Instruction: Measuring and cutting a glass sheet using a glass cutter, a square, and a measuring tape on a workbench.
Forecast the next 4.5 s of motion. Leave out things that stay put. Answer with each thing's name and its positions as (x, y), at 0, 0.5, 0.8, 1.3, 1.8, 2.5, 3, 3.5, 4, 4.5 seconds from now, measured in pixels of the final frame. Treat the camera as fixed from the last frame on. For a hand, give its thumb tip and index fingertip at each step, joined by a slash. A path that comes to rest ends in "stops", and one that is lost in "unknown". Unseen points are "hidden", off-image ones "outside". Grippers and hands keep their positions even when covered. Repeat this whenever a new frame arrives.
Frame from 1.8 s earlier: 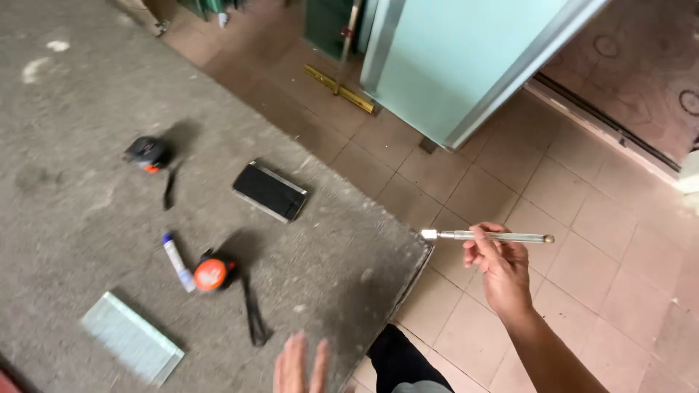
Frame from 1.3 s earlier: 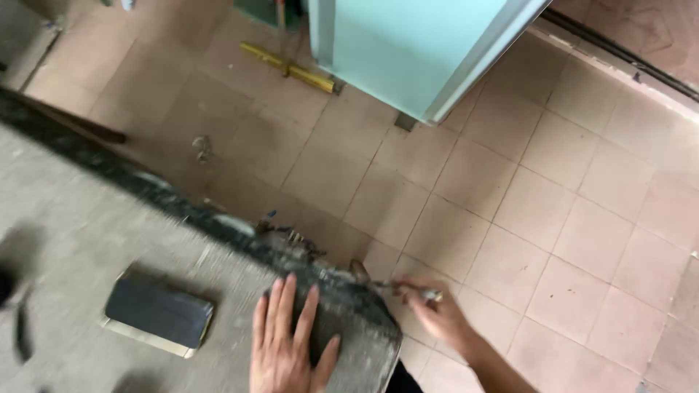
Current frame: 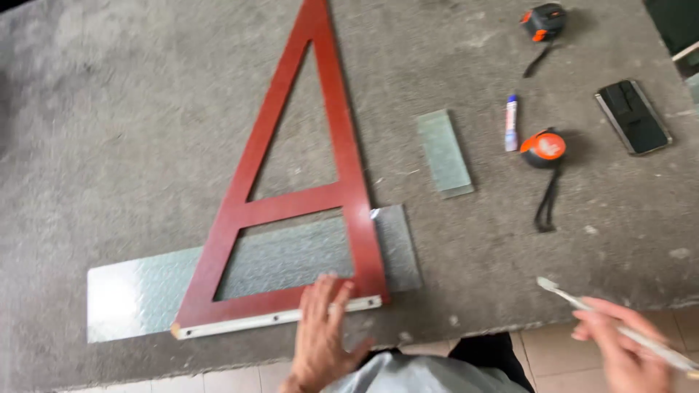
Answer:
red triangular square: (293, 204) (289, 204) (295, 204) (294, 203) (298, 201) (301, 202) (304, 202) (294, 202) (277, 78) (274, 71)
metal glass cutter: (617, 325) (458, 334) (460, 333) (460, 328) (381, 233) (386, 233) (392, 262) (401, 338) (488, 252) (510, 219)
left hand: (375, 335)/(354, 282) (303, 323)/(276, 286) (304, 323)/(281, 285) (305, 320)/(283, 280) (307, 316)/(284, 282) (303, 313)/(281, 278) (307, 317)/(286, 281) (307, 319)/(281, 280) (269, 164)/(251, 152) (331, 300)/(341, 297)
right hand: (599, 321)/(596, 304) (443, 325)/(444, 317) (442, 323)/(443, 317) (442, 315)/(444, 308) (368, 226)/(368, 226) (375, 223)/(375, 224) (379, 247)/(381, 253) (392, 323)/(394, 324) (477, 257)/(486, 248) (414, 274)/(419, 257)

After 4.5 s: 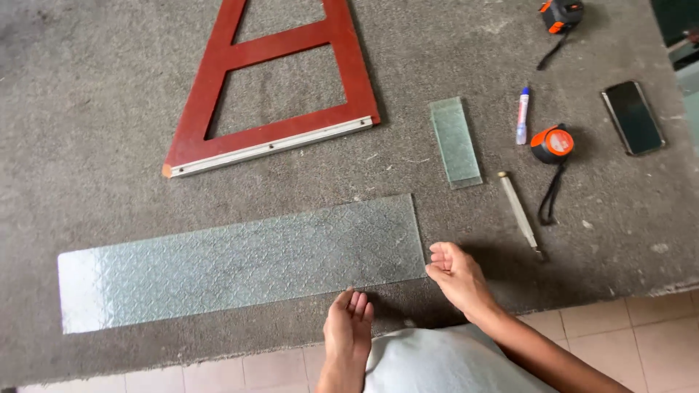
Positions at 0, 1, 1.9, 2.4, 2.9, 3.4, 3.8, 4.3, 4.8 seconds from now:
long patterned glass sheet: (249, 263) (263, 260) stops
orange tape measure: (554, 144) (554, 144) (554, 144) (554, 144) (552, 138) (422, 258) (368, 290) (282, 238) (277, 222)
white and blue marker: (522, 116) (522, 116) (522, 116) (537, 86) (580, 115) (451, 245) (408, 275) (447, 203) (442, 229)
small glass strip: hidden (416, 242) (458, 142) stops
left hand: (344, 294)/(353, 289) (338, 279)/(358, 288) (400, 285)/(410, 299) (397, 283)/(393, 288) (417, 277)/(415, 280) (419, 259)/(426, 236) (375, 293)/(362, 290) (298, 240)/(286, 241) (293, 221)/(281, 219)
right hand: (430, 269)/(434, 251) (408, 298)/(412, 310) (497, 166)/(508, 181) (531, 104)/(526, 105) (542, 153)/(567, 116) (421, 282)/(433, 238) (393, 297)/(389, 275) (417, 217)/(435, 194) (425, 227)/(424, 211)

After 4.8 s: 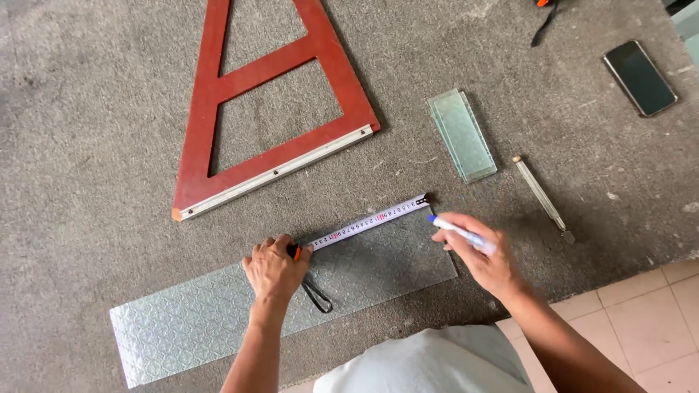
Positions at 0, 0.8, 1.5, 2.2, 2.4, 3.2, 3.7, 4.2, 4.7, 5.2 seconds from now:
orange tape measure: (292, 252) (296, 250) (297, 250) (324, 307) (323, 313) (322, 309) (321, 307) (425, 281) (546, 131) (544, 133)
white and blue marker: (462, 234) (435, 221) (436, 219) (498, 295) (491, 302) (465, 293) (469, 290) (462, 303) (559, 134) (520, 91)
left hand: (307, 249)/(294, 248) (317, 247)/(295, 243) (317, 246)/(296, 245) (343, 303)/(323, 302) (341, 308)/(321, 308) (338, 310)/(323, 305) (335, 310)/(322, 306) (409, 255)/(414, 264) (388, 197)/(364, 162) (326, 159)/(299, 131)
right hand: (444, 234)/(440, 218) (411, 221)/(408, 214) (412, 221)/(408, 215) (467, 295)/(464, 284) (460, 301)/(458, 289) (438, 292)/(437, 287) (439, 293)/(438, 290) (430, 306)/(444, 261) (538, 152)/(559, 104) (545, 87)/(525, 66)

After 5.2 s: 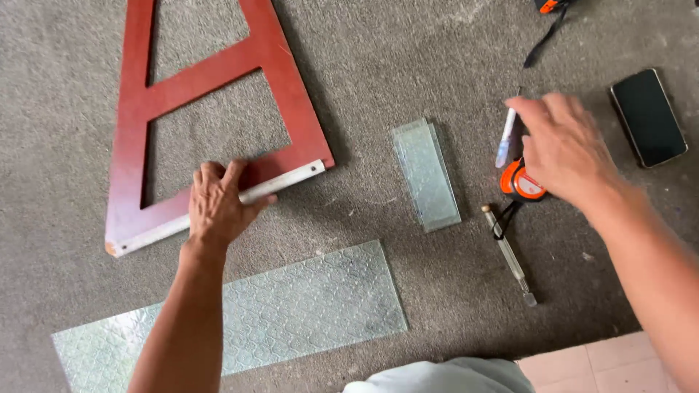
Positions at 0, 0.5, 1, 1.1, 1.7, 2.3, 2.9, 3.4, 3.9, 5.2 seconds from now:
red triangular square: (202, 79) (251, 264) (247, 261) (248, 262) (250, 260) (254, 259) (256, 253) (260, 250) (263, 249) (203, 93)
metal glass cutter: (509, 254) (509, 273) (402, 361) (396, 355) (397, 350) (442, 383) (378, 327) (365, 309) (376, 339) (429, 342)
left hand: (275, 200)/(244, 165) (306, 392)/(288, 352) (304, 390)/(285, 347) (305, 391)/(288, 349) (305, 390)/(291, 350) (312, 386)/(283, 337) (310, 384)/(278, 334) (308, 383)/(277, 331) (308, 383)/(278, 331) (306, 383)/(311, 390)
right hand: (535, 141)/(514, 111) (506, 286)/(516, 275) (390, 382)/(389, 384) (378, 376)/(375, 372) (379, 368)/(377, 364) (422, 388)/(410, 369) (350, 319)/(346, 314) (342, 300)/(343, 308) (357, 325)/(356, 339) (412, 343)/(409, 316)

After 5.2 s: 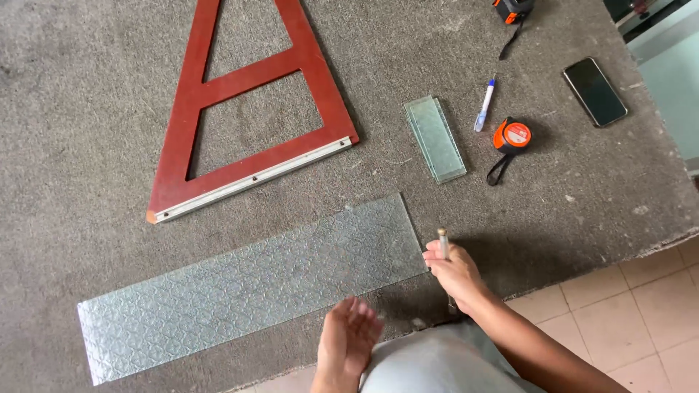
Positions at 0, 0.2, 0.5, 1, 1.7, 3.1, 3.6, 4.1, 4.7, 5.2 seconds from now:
metal glass cutter: (448, 271) (451, 267) (466, 264) (440, 278) (481, 187) (524, 130) stops
orange tape measure: (512, 136) (512, 136) (512, 136) (512, 136) (512, 136) (512, 136) (512, 136) (518, 150) (399, 299) (315, 330)
white and blue marker: (485, 105) (485, 105) (485, 105) (485, 105) (485, 105) (484, 104) (535, 104) (542, 147) (445, 283) (419, 306)
small glass strip: hidden hidden hidden (411, 240) (445, 149) (435, 141) stops
left hand: (347, 296)/(352, 301) (343, 291)/(354, 304) (339, 288)/(361, 288) (334, 291)/(366, 286) (393, 275)/(416, 285) (446, 126)/(414, 101) (446, 121)/(418, 99) (469, 123)/(432, 100) (400, 291)/(401, 285) (325, 331)/(310, 338)
right hand: (435, 267)/(429, 250) (439, 268)/(429, 248) (446, 264)/(428, 250) (415, 288)/(416, 292) (456, 184)/(457, 190) (493, 101)/(477, 89) (522, 106)/(517, 93) (504, 167)/(526, 129) (423, 294)/(424, 276) (389, 318)/(393, 308)

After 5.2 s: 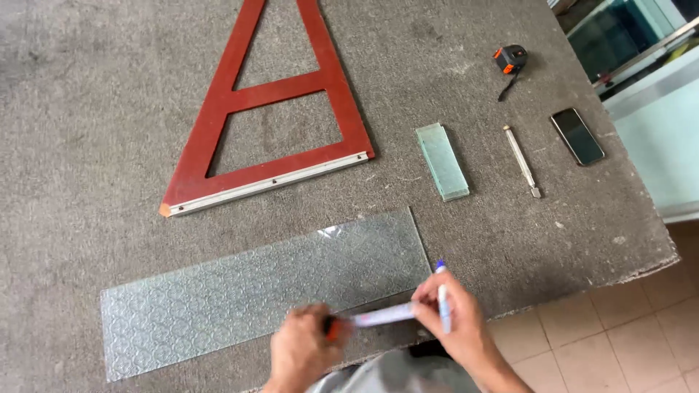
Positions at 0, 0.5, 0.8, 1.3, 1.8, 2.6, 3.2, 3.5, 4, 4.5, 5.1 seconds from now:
orange tape measure: (331, 327) (295, 259) (292, 254) (297, 252) (298, 249) (296, 243) (295, 244) (296, 244) (312, 292) (313, 302) (315, 302)
white and blue marker: (443, 297) (440, 216) (436, 210) (452, 215) (441, 229) (427, 216) (426, 216) (436, 218) (474, 303) (465, 300) (453, 292)
left hand: (342, 328)/(326, 335) (307, 261)/(295, 258) (306, 254)/(294, 252) (314, 249)/(295, 248) (315, 245)/(298, 245) (314, 242)/(296, 241) (313, 242)/(295, 240) (313, 242)/(296, 241) (330, 290)/(311, 286) (330, 300)/(313, 299) (329, 303)/(315, 299)
right hand: (413, 309)/(419, 298) (419, 225)/(428, 213) (418, 223)/(423, 209) (432, 212)/(425, 199) (415, 233)/(414, 228) (404, 222)/(402, 216) (404, 222)/(402, 217) (411, 223)/(409, 219) (445, 302)/(443, 294) (436, 297)/(434, 286) (427, 287)/(425, 279)

